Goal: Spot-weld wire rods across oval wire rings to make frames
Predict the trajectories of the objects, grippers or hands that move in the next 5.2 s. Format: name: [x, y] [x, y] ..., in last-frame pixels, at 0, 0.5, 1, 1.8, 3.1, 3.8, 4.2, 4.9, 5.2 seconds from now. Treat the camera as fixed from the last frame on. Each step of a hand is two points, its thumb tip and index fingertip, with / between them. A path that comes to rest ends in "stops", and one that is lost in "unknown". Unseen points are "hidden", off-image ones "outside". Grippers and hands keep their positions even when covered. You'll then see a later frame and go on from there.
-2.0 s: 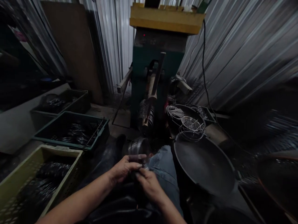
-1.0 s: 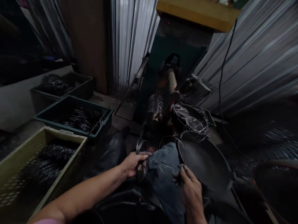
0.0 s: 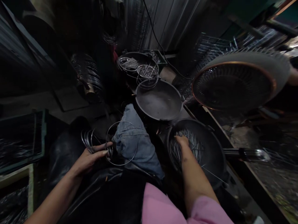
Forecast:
bunch of wire rings: [89, 142] [88, 142] [76, 143] [61, 136] [58, 120] [57, 116] [43, 133] [36, 134] [31, 131]
oval wire ring: [122, 143] [121, 143] [110, 135] [92, 120] [95, 106] [89, 102] [85, 117] [83, 118] [80, 114]
bunch of straight wire rods: hidden [185, 136] [161, 132] [85, 120] [80, 110] [73, 106] [83, 114] [82, 116] [79, 111]
left hand: [107, 151]/[110, 143] [106, 152]/[109, 141] [96, 148]/[98, 137] [81, 135]/[85, 125] [79, 121]/[85, 111] [77, 116]/[85, 107] [66, 131]/[75, 122] [59, 133]/[69, 124] [57, 129]/[66, 119]

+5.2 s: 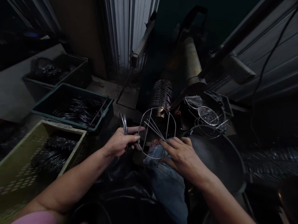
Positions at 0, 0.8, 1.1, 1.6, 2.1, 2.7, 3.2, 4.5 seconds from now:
bunch of wire rings: [124, 126] [125, 127] [124, 141] [118, 139] [127, 128] [128, 121] [144, 117] [124, 146]
oval wire ring: [157, 133] [158, 130] [158, 126] [153, 150] [160, 139] [161, 131] [167, 138] hidden
bunch of straight wire rods: [155, 129] [158, 127] [125, 119] [167, 131] [177, 119] [176, 115] [184, 123] hidden
left hand: [140, 137]/[143, 129] [139, 132]/[143, 126] [137, 142]/[140, 137] [133, 144]/[140, 139] [144, 137]/[145, 129] [145, 129]/[147, 122] [163, 132]/[159, 123] [128, 139]/[132, 131]
right hand: [162, 156]/[159, 142] [168, 155]/[164, 141] [144, 136]/[138, 132] [167, 143]/[164, 147] [170, 129]/[171, 131] [170, 120]/[172, 121] [185, 132]/[184, 133] unknown

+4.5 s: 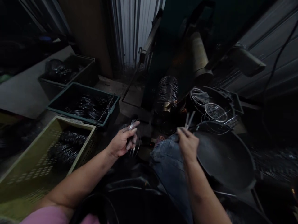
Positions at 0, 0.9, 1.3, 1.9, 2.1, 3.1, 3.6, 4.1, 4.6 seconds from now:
bunch of wire rings: [133, 136] [139, 144] [147, 145] [140, 132] [142, 129] [152, 117] [150, 116] [129, 125] [130, 120]
oval wire ring: hidden [166, 153] [167, 154] [167, 138] [169, 136] [182, 123] [183, 125] [159, 133] [160, 128]
bunch of straight wire rods: hidden [190, 147] [213, 163] [155, 132] [153, 129] [163, 117] [170, 116] [154, 133] [155, 128]
left hand: [137, 130]/[139, 123] [152, 160]/[155, 151] [156, 158]/[158, 150] [154, 143]/[156, 134] [156, 140]/[157, 132] [168, 125]/[169, 120] [164, 126]/[166, 121] [143, 134]/[145, 129] [144, 129]/[146, 124]

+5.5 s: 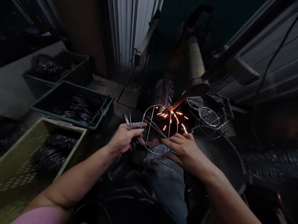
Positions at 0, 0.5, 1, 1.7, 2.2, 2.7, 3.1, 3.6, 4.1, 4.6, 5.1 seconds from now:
bunch of wire rings: [128, 123] [127, 143] [122, 134] [134, 118] [137, 117] [150, 114] [134, 125] [126, 146] [130, 145] [133, 141] [134, 140]
oval wire ring: [160, 129] [159, 128] [154, 148] [164, 131] [165, 135] [175, 135] [162, 126] hidden hidden hidden hidden
oval wire ring: hidden hidden hidden hidden hidden hidden hidden [139, 152] [159, 148] [161, 147] [168, 146]
bunch of straight wire rods: [156, 128] [127, 114] [167, 126] [178, 114] [179, 119] [190, 120] [181, 116] [152, 137] [176, 145] [178, 146] [156, 137]
left hand: [144, 130]/[146, 124] [135, 133]/[142, 135] [137, 145]/[140, 136] [149, 127]/[150, 120] [152, 127]/[153, 120] [163, 124]/[165, 119] [142, 135]/[141, 119] [128, 157]/[137, 136] [143, 158]/[146, 145] [147, 154]/[149, 140] [151, 155]/[155, 142]
right hand: [165, 151]/[161, 141] [147, 134]/[139, 128] [170, 139]/[167, 143] [173, 120]/[173, 121] [180, 126]/[179, 126] [190, 129]/[191, 129] [179, 123]/[179, 124] [149, 149]/[148, 149] [165, 156]/[169, 149] [169, 179]/[167, 162] [149, 166]/[151, 150]

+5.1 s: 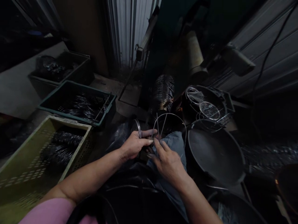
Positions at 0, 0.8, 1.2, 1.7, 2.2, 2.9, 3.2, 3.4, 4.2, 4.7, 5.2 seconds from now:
bunch of wire rings: [138, 129] [147, 118] [148, 116] [132, 121] [128, 120] [131, 117] [131, 116] [130, 117] [130, 116] [127, 135] [128, 139]
oval wire ring: [169, 134] [178, 123] [178, 121] [162, 129] [159, 126] [161, 120] [161, 120] [161, 120] [162, 119] [158, 118] [144, 128]
bunch of straight wire rods: [158, 127] [163, 116] [163, 114] hidden hidden hidden hidden hidden hidden hidden hidden
left hand: [154, 142]/[157, 131] [163, 128]/[165, 119] [163, 126]/[166, 117] [146, 131]/[149, 123] [143, 129]/[145, 121] [145, 123]/[147, 116] [146, 122]/[148, 115] [145, 123]/[148, 116] [147, 121]/[150, 114] [134, 127]/[142, 129] [126, 127]/[141, 130]
right hand: [152, 153]/[154, 139] [163, 141]/[160, 129] [163, 138]/[160, 128] [168, 153]/[162, 139] [166, 146]/[160, 135] [170, 139]/[163, 128] [173, 139]/[163, 128] [172, 140]/[164, 128] [173, 138]/[166, 128] [172, 142]/[160, 130] [147, 118]/[144, 121]

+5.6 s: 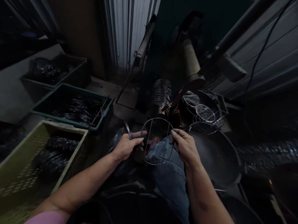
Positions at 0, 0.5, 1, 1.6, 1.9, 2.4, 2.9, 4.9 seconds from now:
bunch of wire rings: [128, 131] [132, 123] [134, 117] [144, 114] [153, 111] [156, 109] [130, 128] [153, 154]
oval wire ring: [157, 141] [162, 132] [164, 126] [164, 134] [170, 132] [174, 129] hidden hidden
left hand: [144, 139]/[145, 132] [149, 130]/[149, 124] [152, 122]/[151, 117] [160, 125]/[156, 115] [167, 121]/[166, 112] [171, 117]/[169, 112] [139, 128]/[139, 117] [157, 167]/[157, 154]
right hand: [172, 131]/[170, 132] [171, 119]/[172, 122] [171, 111]/[172, 114] [181, 125]/[179, 126] [188, 123]/[188, 124] [191, 120]/[192, 121] [164, 128]/[166, 124] outside

